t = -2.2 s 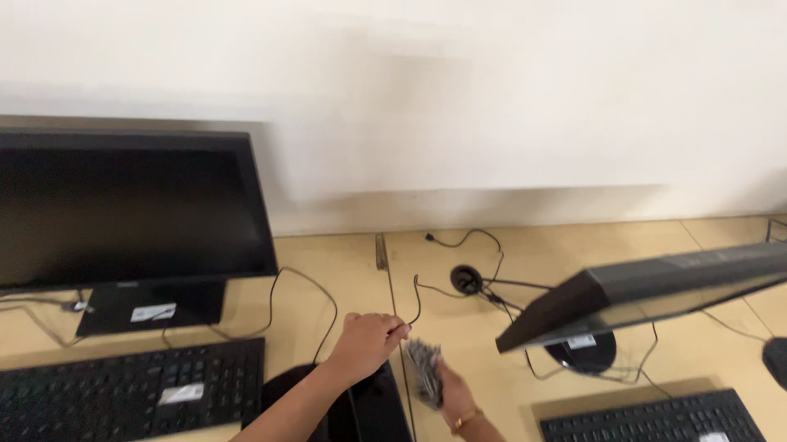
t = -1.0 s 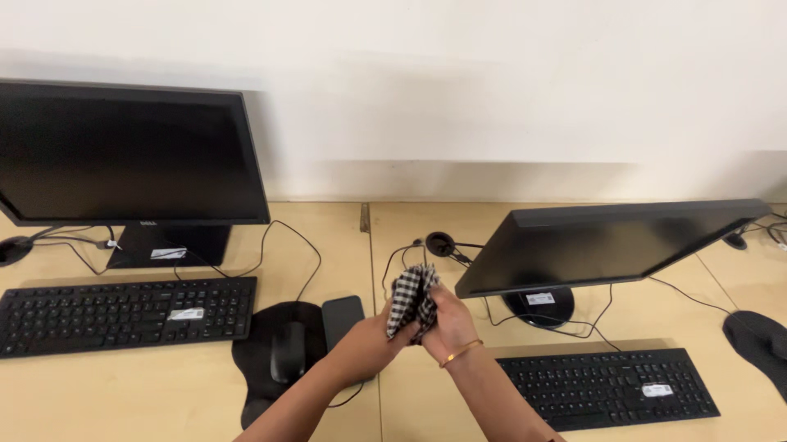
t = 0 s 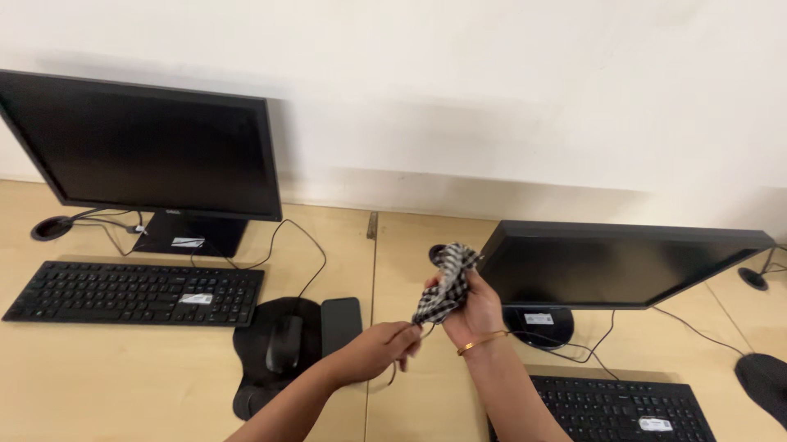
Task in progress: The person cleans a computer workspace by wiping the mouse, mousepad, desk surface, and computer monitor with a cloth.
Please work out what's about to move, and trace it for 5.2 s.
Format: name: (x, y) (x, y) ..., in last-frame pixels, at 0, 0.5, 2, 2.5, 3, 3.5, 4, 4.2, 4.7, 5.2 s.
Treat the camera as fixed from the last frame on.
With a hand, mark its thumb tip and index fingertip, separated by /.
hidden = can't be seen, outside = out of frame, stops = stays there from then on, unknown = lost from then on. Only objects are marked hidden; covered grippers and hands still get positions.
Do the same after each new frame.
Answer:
black-and-white checkered cloth: (446, 282) (459, 294) (467, 308) (432, 349) (482, 286) (444, 297) (447, 357) (468, 346) (465, 317) (506, 289)
loose black USB cable: (425, 331) (420, 315) (428, 336) (430, 286) (447, 318) (449, 339) (403, 252) (401, 285) (419, 357) (398, 317)
left hand: (417, 330)/(412, 351) (406, 319)/(403, 329) (504, 266)/(508, 280) (414, 171)/(420, 197) (474, 210)/(478, 238) (468, 187)/(473, 217) (327, 88)/(344, 118) (399, 171)/(368, 157) (459, 332)/(449, 334) (434, 297)/(425, 297)
right hand: (467, 267)/(447, 263) (481, 283)/(464, 270) (471, 295)/(467, 276) (435, 327)/(421, 335) (524, 273)/(475, 257) (452, 289)/(445, 285) (462, 346)/(463, 340) (483, 335)/(482, 329) (481, 309)/(478, 310) (527, 293)/(517, 303)

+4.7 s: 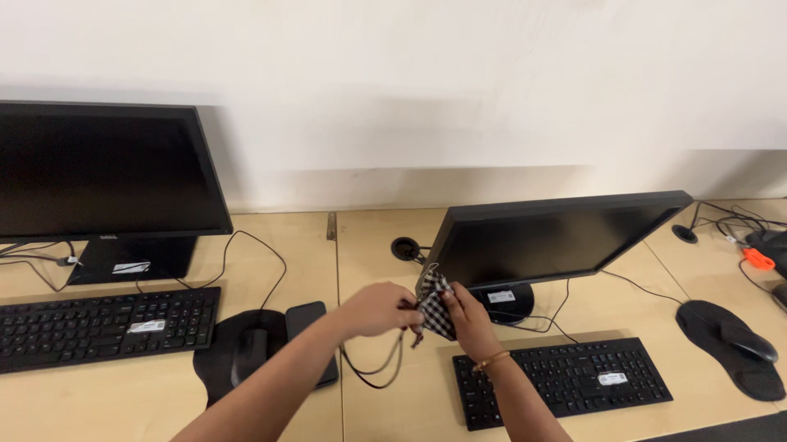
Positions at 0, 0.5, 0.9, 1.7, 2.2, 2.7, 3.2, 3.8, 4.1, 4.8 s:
black-and-white checkered cloth: (433, 304) (469, 272) (412, 296) (433, 270) (382, 306) (441, 271) (382, 288) (429, 297) (391, 277) (416, 321)
loose black USB cable: (391, 350) (362, 313) (374, 302) (382, 273) (370, 265) (348, 262) (362, 259) (344, 267) (389, 229) (331, 282)
left hand: (425, 320)/(416, 323) (396, 289)/(389, 290) (401, 276)/(394, 281) (377, 249)/(385, 252) (367, 216)/(378, 218) (338, 214)/(346, 211) (353, 204)/(362, 202) (336, 207)/(350, 208) (395, 234)/(407, 236) (343, 253)/(353, 250)
right hand: (447, 294)/(445, 296) (488, 273)/(480, 284) (418, 302)/(415, 292) (446, 267)/(437, 257) (386, 307)/(384, 304) (442, 274)/(433, 280) (378, 284)/(374, 283) (430, 290)/(417, 292) (396, 265)/(389, 263) (414, 314)/(407, 320)

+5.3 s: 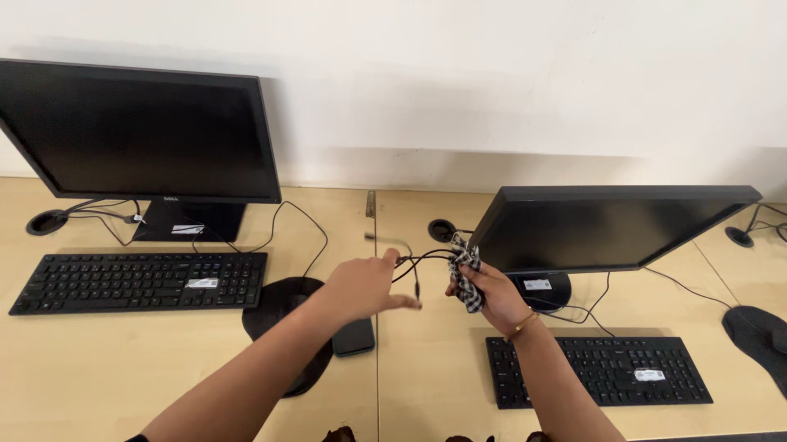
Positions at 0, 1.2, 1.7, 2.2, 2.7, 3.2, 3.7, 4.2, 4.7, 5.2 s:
black-and-white checkered cloth: (466, 274) (422, 280) (509, 307) (537, 331) (557, 317) (466, 312) (410, 320) (436, 345) (385, 262) (401, 204)
loose black USB cable: (412, 262) (422, 254) (474, 297) (504, 326) (505, 313) stops
smartphone in teal case: (353, 325) (353, 325) (353, 325) (353, 325) (353, 325) (353, 325) (353, 325) (339, 303) (327, 237) (334, 224)
left hand: (412, 307)/(387, 263) (416, 244)/(406, 259) (444, 300)/(443, 301) (471, 337)/(479, 323) (483, 333)/(480, 311) (414, 330)/(409, 311) (329, 323)/(329, 301) (347, 322)/(375, 313) (327, 274)/(355, 252) (333, 264)/(358, 243)
right hand: (465, 266)/(455, 272) (429, 287)/(417, 270) (527, 315)/(515, 290) (556, 340)/(542, 314) (569, 331)/(567, 299) (464, 317)/(479, 290) (399, 351)/(407, 323) (418, 359)/(433, 334) (362, 293)/(366, 261) (390, 207)/(403, 196)

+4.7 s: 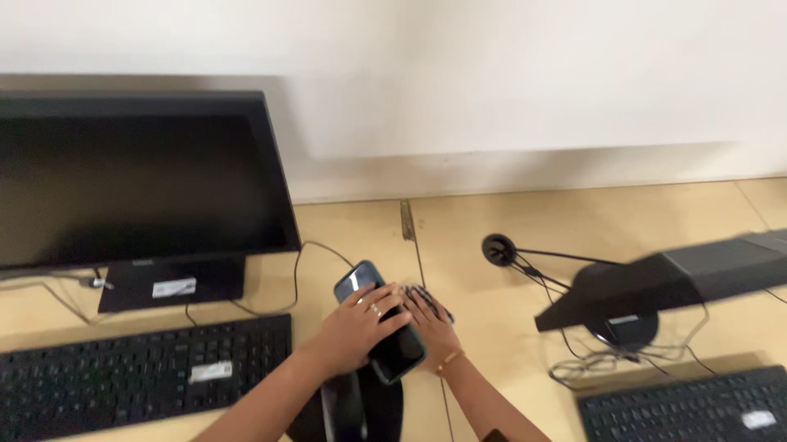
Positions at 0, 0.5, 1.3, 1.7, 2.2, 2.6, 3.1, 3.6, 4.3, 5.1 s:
black-and-white checkered cloth: (427, 303) (430, 219) (459, 224) (465, 280) (491, 375) (566, 402) outside outside (736, 364) (452, 441)
smartphone in teal case: (379, 322) (382, 295) (384, 307) (399, 312) (434, 333) (455, 338) (465, 346) stops
left hand: (368, 348)/(406, 317) (374, 332)/(406, 302) (377, 343)/(410, 313) (396, 332)/(423, 318) (434, 343)/(457, 338) (471, 364)/(488, 354) outside outside outside outside/(242, 420)
right hand: (404, 347)/(402, 304) (417, 224)/(430, 207) (440, 233)/(460, 212) (446, 291)/(462, 268) (488, 395)/(489, 361) (578, 416)/(572, 394) outside outside outside outside/(443, 437)

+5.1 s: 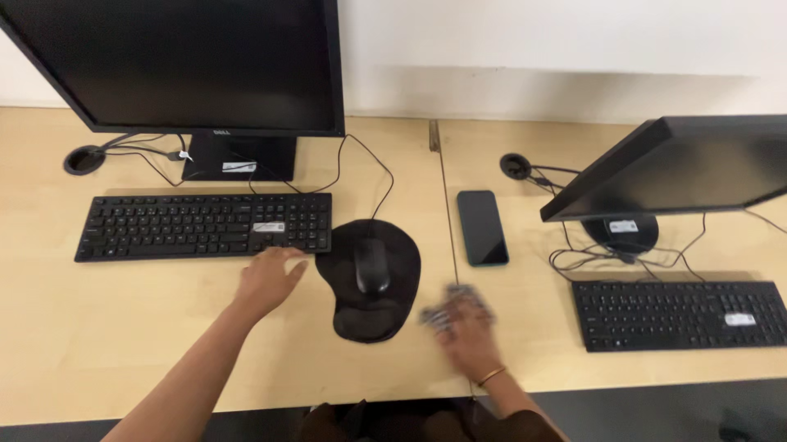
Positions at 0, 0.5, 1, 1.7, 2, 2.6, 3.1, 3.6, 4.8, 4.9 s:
black-and-white checkered cloth: (455, 309) (531, 322) (476, 308) (517, 317) (476, 290) (352, 245) (418, 296) (391, 230) (426, 271) (459, 238)
black wired mouse: (371, 265) (371, 265) (365, 264) (371, 276) (364, 285) (362, 297) (334, 270) (378, 272) (344, 275) (344, 276)
left hand: (306, 266)/(302, 255) (339, 295)/(331, 278) (376, 272)/(333, 248) (386, 282)/(346, 258) (382, 287)/(364, 263) (343, 229)/(395, 233) (306, 221)/(358, 237) (358, 224)/(393, 233) (329, 218)/(378, 232) (335, 222)/(384, 230)
right hand: (440, 336)/(448, 307) (509, 330)/(529, 308) (472, 324)/(474, 297) (518, 329)/(525, 315) (487, 293)/(486, 284) (369, 259)/(362, 226) (439, 286)/(434, 254) (408, 250)/(390, 239) (450, 256)/(429, 231) (511, 226)/(483, 201)

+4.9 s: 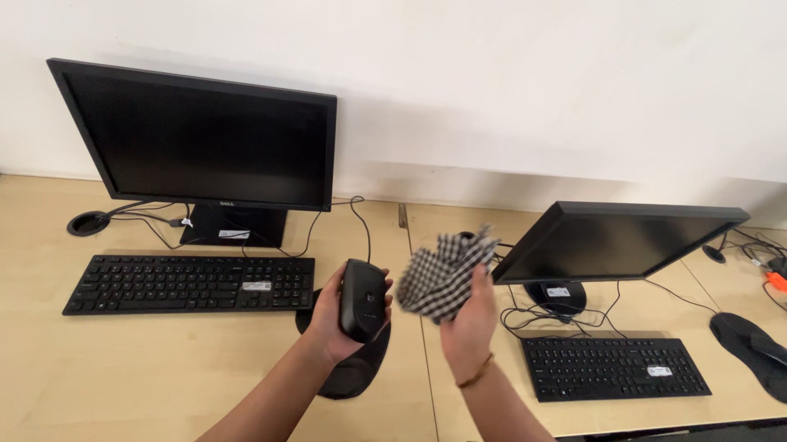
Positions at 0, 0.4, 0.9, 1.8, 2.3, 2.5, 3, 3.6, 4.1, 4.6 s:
black-and-white checkered cloth: (443, 275) (455, 267) (369, 292) (366, 288) (395, 305) (392, 311) (375, 318) (370, 314) (377, 316) (404, 320)
black wired mouse: (363, 300) (368, 304) (370, 304) (376, 324) (376, 353) (364, 364) (337, 375) (331, 375) (322, 393) (348, 408)
left hand: (346, 265)/(385, 271) (354, 277)/(380, 288) (347, 269)/(389, 283) (365, 283)/(396, 288) (380, 307)/(400, 328) (379, 308)/(384, 322) (369, 329)/(367, 339) (361, 323)/(361, 329) (366, 357)/(364, 363) (375, 363)/(374, 373)
right hand: (480, 265)/(458, 248) (487, 262)/(472, 241) (374, 318)/(370, 286) (379, 306)/(372, 276) (413, 290)/(392, 294) (408, 290)/(387, 296) (378, 311)/(369, 314) (393, 311)/(369, 313) (389, 288)/(380, 288) (425, 286)/(411, 283)

